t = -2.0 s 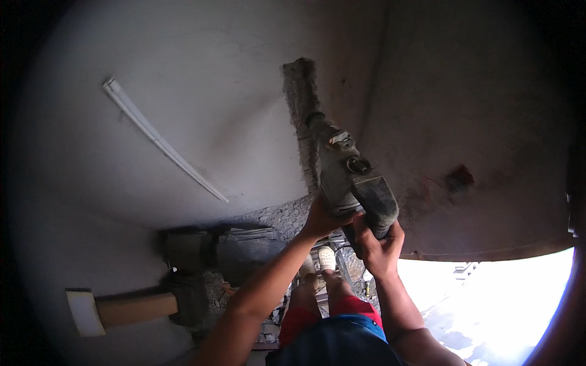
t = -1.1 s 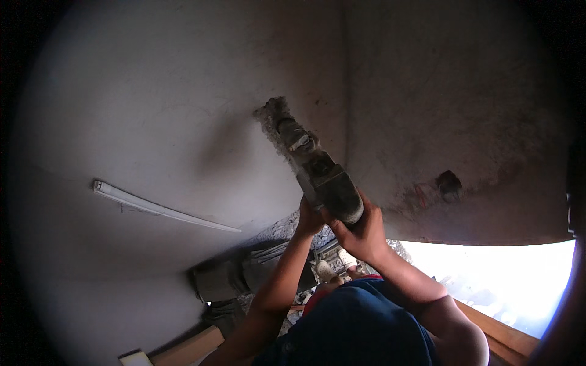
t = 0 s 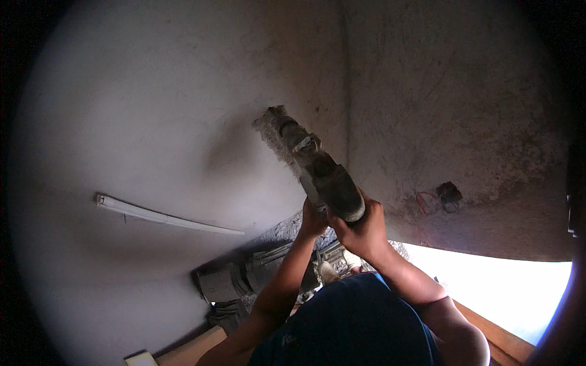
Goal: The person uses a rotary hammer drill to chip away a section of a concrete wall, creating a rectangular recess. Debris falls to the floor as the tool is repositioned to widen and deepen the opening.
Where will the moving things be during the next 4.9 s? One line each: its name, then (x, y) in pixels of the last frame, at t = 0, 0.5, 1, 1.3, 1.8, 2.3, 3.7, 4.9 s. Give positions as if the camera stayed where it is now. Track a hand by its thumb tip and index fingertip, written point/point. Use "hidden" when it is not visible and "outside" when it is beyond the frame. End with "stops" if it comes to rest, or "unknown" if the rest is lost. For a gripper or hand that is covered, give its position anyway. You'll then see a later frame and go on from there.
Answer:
dusty gray rotary hammer drill: (320, 171) (313, 168) (323, 178) (329, 194) (324, 194) (322, 210) (338, 205) (349, 203)
left hand: (337, 206)/(326, 184) (330, 194)/(328, 180) (338, 206)/(330, 188) (344, 227)/(336, 205) (348, 226)/(340, 207) (356, 226)/(354, 209) (347, 245)/(339, 218) (354, 232)/(350, 211)
right hand: (332, 209)/(337, 192) (327, 210)/(335, 190) (337, 229)/(341, 216) (337, 251)/(342, 239) (324, 261)/(333, 232) (309, 270)/(314, 247) (349, 273)/(349, 265) (365, 258)/(370, 245)

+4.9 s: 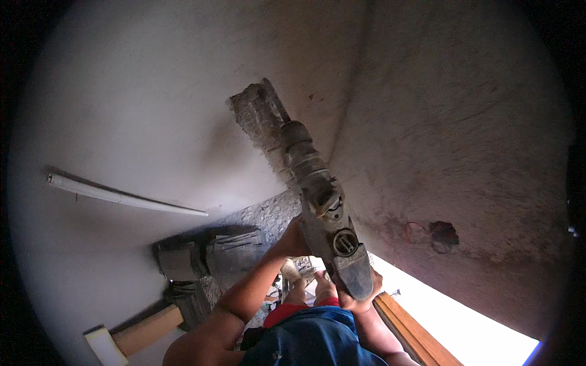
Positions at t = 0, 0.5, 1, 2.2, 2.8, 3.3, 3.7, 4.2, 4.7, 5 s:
dusty gray rotary hammer drill: (326, 215) (332, 213) (333, 217) (340, 214) stops
right hand: (334, 284)/(342, 270) (339, 274)/(342, 267) (333, 280)/(338, 267) (344, 274)/(346, 271) (343, 279)/(346, 277) (344, 276)/(347, 275) (338, 280)/(340, 278) (342, 277)/(344, 274) stops

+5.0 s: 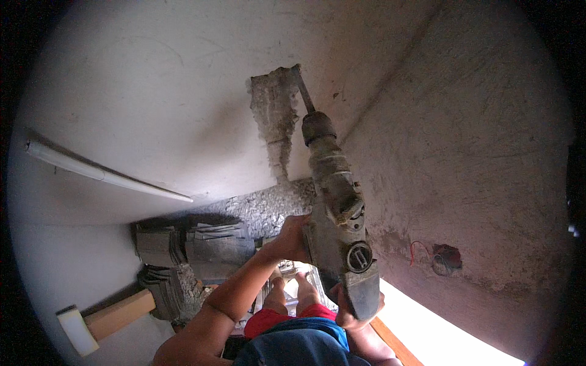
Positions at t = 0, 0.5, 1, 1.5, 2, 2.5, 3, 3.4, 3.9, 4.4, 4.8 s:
dusty gray rotary hammer drill: (340, 221) (337, 222) (338, 222) (342, 220) (348, 214) (356, 229) (321, 216) (292, 189) (282, 176) (284, 176) (352, 188)
left hand: (325, 260)/(325, 225) (316, 254)/(318, 218) (314, 255)/(321, 216) (320, 258)/(326, 222) (340, 269)/(346, 226) (347, 273)/(344, 234) (317, 256)/(314, 213) (304, 235)/(292, 202) (285, 248)/(273, 221) (287, 243)/(277, 217) (340, 221)/(328, 193)
right hand: (339, 287)/(339, 286) (327, 292)/(332, 279) (326, 294)/(334, 281) (322, 296)/(336, 283) (329, 299)/(339, 291) (373, 285)/(371, 276) (331, 313)/(353, 284) (300, 304)/(347, 256) (291, 292)/(326, 244) (296, 289)/(326, 248) (386, 255)/(393, 227)

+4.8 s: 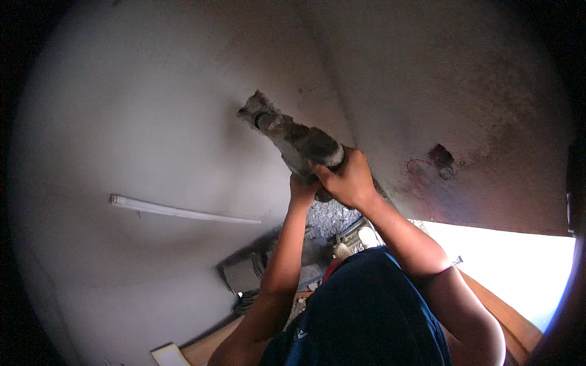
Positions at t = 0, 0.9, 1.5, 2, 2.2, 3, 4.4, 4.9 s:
dusty gray rotary hammer drill: (299, 146) (290, 162) (287, 155) (309, 151) (305, 148) (289, 162) (328, 122) (327, 121)
left hand: (322, 174)/(311, 160) (322, 193)/(311, 174) (323, 187)/(314, 168) (327, 184)/(314, 168) (323, 186)/(310, 166) (311, 194)/(305, 175) (344, 151)/(334, 147) (342, 149)/(330, 144)
right hand: (313, 171)/(321, 153) (305, 208)/(318, 173) (303, 191)/(315, 168) (335, 180)/(339, 163) (328, 189)/(334, 166) (305, 204)/(317, 181) (349, 117)/(353, 126) (344, 112)/(350, 122)

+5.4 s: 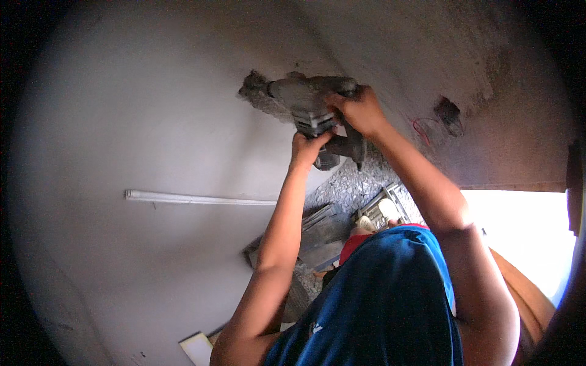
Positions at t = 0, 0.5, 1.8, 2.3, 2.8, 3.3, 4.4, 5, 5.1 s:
dusty gray rotary hammer drill: (312, 102) (281, 128) (309, 123) (273, 86) (275, 70) (271, 67) (244, 79) (239, 77) (238, 77)
left hand: (334, 133)/(328, 127) (322, 153)/(309, 139) (347, 154)/(332, 134) (320, 106)/(308, 91) (328, 79)/(313, 70) (320, 73)/(311, 67) (282, 74)/(280, 67) (274, 70)/(277, 63) (272, 69)/(275, 63)
right hand: (330, 99)/(338, 110) (294, 168)/(310, 151) (321, 152)/(325, 141) (269, 89)/(290, 91) (267, 67)/(288, 63) (259, 61)/(277, 56) (225, 79)/(248, 68) (221, 70)/(240, 61) (220, 71)/(241, 64)

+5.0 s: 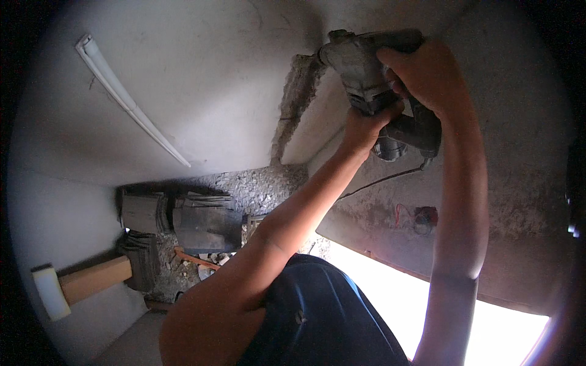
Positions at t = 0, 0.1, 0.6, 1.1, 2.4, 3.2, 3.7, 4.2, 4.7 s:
dusty gray rotary hammer drill: (367, 70) (367, 69) (366, 70) (363, 81) (334, 163) (333, 152) (356, 154) (368, 136) (359, 133)
left hand: (399, 107)/(389, 94) (399, 104)/(388, 93) (396, 104)/(386, 94) (386, 117)/(371, 98) (318, 199)/(297, 168) (314, 188)/(307, 164) (334, 190)/(327, 174) (361, 170)/(347, 158) (349, 162)/(333, 154)
right hand: (383, 58)/(399, 75) (383, 58)/(397, 77) (382, 51)/(395, 75) (375, 73)/(392, 88) (360, 191)/(351, 192) (359, 175)/(352, 178) (385, 174)/(373, 179) (400, 143)/(392, 145) (381, 139)/(377, 144)

